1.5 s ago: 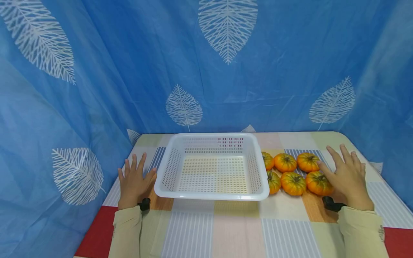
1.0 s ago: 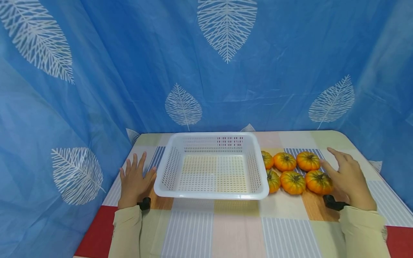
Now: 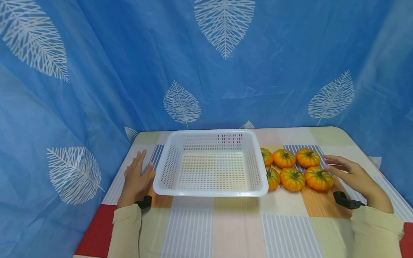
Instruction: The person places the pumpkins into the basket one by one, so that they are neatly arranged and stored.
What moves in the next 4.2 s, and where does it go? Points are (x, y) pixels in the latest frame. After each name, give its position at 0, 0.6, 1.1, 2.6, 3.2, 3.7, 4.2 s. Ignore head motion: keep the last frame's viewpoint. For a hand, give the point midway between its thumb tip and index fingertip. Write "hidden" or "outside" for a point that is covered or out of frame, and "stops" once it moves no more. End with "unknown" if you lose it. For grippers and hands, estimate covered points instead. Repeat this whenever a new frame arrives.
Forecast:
small orange pumpkin: (319, 178) (319, 178) (319, 178) (320, 178) (322, 174) (316, 169) (304, 164)
left hand: (149, 158) (155, 157) (158, 156) (167, 156) stops
right hand: (328, 163) (328, 168) (325, 174) (321, 175) (324, 171) (318, 166) (307, 162)

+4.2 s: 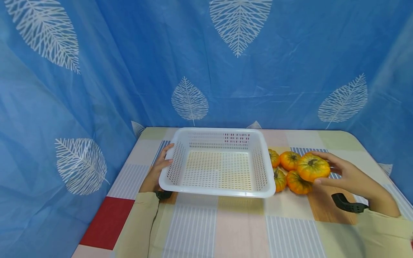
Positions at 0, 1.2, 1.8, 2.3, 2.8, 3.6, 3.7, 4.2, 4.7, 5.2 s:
small orange pumpkin: (313, 168) (275, 158) (259, 154) (245, 152) (234, 149) (219, 148) (217, 148) (208, 146) (203, 150) (201, 155)
right hand: (316, 166) (278, 157) (261, 153) (247, 151) (236, 148) (220, 147) (219, 147) (210, 144) (205, 148) (202, 154)

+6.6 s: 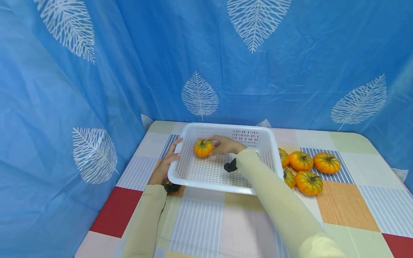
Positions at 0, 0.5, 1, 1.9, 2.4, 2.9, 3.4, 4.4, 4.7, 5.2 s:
right hand: (210, 147) (214, 144) (216, 139) (236, 135) (254, 143) (266, 152) (277, 157) (303, 166) (310, 169) (312, 172)

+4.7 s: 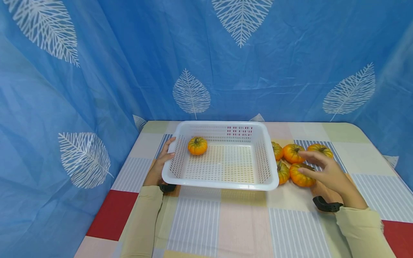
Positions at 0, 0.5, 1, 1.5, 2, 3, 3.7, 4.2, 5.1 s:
small orange pumpkin: (303, 175) (303, 175) (303, 175) (303, 175) (303, 174) (304, 171) (298, 166) (288, 162) (265, 154)
right hand: (303, 162) (305, 165) (306, 170) (305, 172) (305, 173) (306, 170) (301, 166) (291, 162) (267, 153)

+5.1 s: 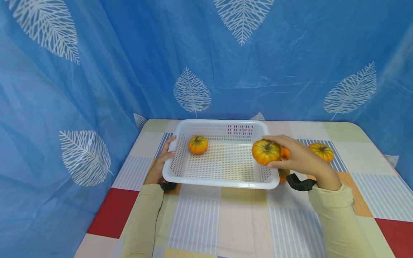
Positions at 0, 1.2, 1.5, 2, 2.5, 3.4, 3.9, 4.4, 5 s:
small orange pumpkin: (267, 152) (239, 140) (234, 142) (227, 138) (222, 134) (220, 144) stops
right hand: (267, 152) (240, 140) (235, 140) (228, 136) (224, 134) (221, 143) stops

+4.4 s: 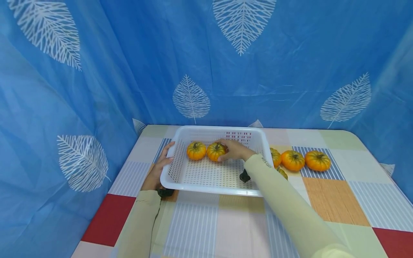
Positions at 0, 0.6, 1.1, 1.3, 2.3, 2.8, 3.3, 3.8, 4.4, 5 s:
right hand: (217, 151) (218, 150) (220, 146) (220, 146) (225, 140) (233, 142) (247, 147) (261, 151) (275, 157) (282, 166)

